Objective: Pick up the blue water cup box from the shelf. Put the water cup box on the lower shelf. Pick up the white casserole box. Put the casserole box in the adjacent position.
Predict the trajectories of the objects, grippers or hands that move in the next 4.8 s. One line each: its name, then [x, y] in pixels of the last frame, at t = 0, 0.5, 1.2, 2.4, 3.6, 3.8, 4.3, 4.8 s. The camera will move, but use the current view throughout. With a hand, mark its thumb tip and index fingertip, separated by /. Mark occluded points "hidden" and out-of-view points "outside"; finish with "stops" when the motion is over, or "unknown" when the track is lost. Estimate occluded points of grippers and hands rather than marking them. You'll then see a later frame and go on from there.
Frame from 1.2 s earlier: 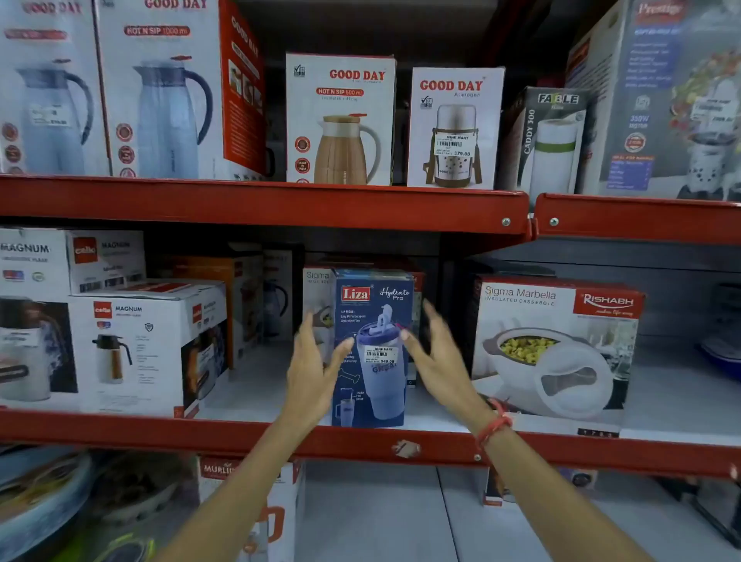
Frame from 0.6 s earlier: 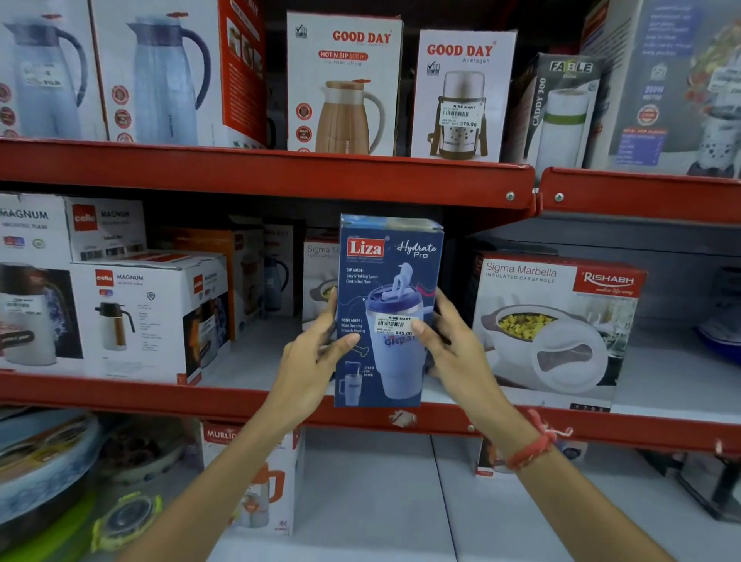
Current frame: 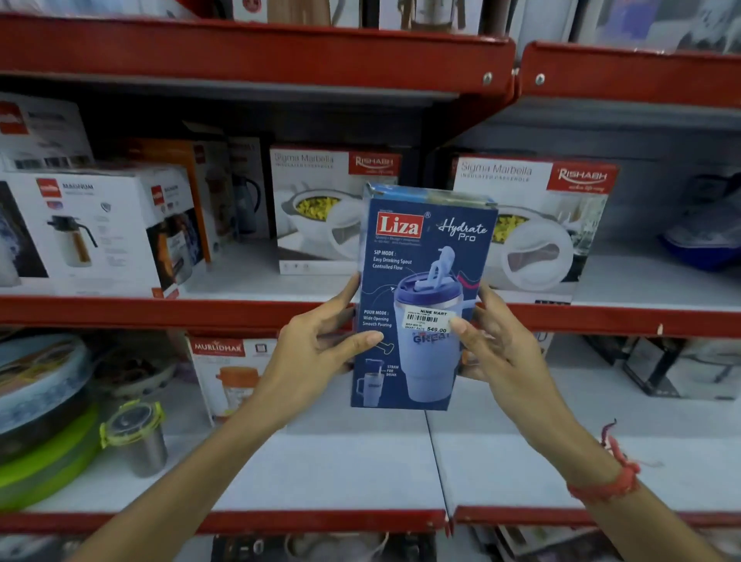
blue Liza water cup box: [421, 299] [403, 426] [411, 412] [411, 412] [411, 412] [411, 412] [411, 412] [416, 427]
white Rishabh casserole box: [531, 229] [531, 229] [531, 229] [459, 231] [329, 232] stops
left hand: [376, 334]/[359, 270] [368, 469]/[372, 431] [380, 436]/[369, 409] [382, 270]/[365, 233] [273, 265]/[261, 234] [273, 266]/[262, 234] [332, 356]/[303, 323] [389, 445]/[386, 422]
right hand: [455, 320]/[459, 270] [434, 450]/[440, 409] [487, 410]/[470, 388] [521, 270]/[549, 230] [384, 269]/[404, 236] [384, 268]/[404, 235] [416, 356]/[433, 327] [424, 459]/[435, 425]

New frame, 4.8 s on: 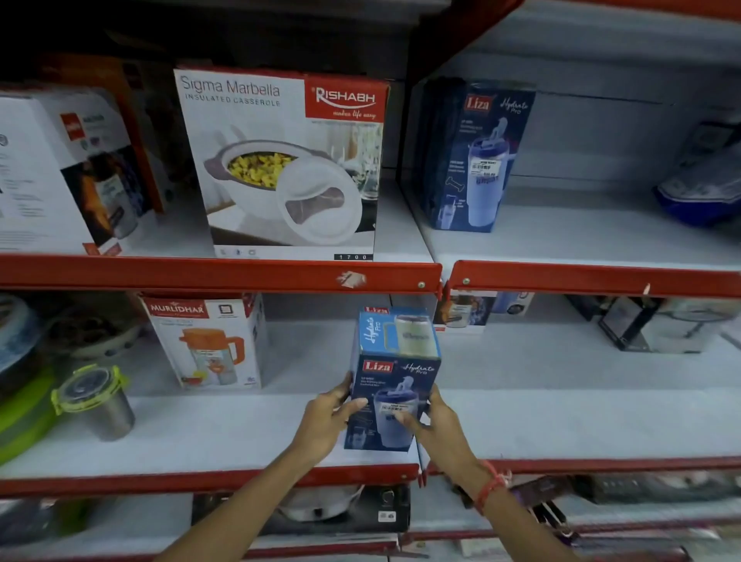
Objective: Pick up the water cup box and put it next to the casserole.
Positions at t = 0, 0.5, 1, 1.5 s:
blue Liza water cup box: [390, 384] [421, 325] [522, 158] [521, 163]
left hand: [362, 401]/[360, 378] [372, 345]/[379, 311] [475, 162]/[467, 155] [494, 152]/[479, 153]
right hand: [398, 414]/[410, 381] [442, 366]/[443, 309] [541, 200]/[540, 163] [545, 187]/[549, 151]

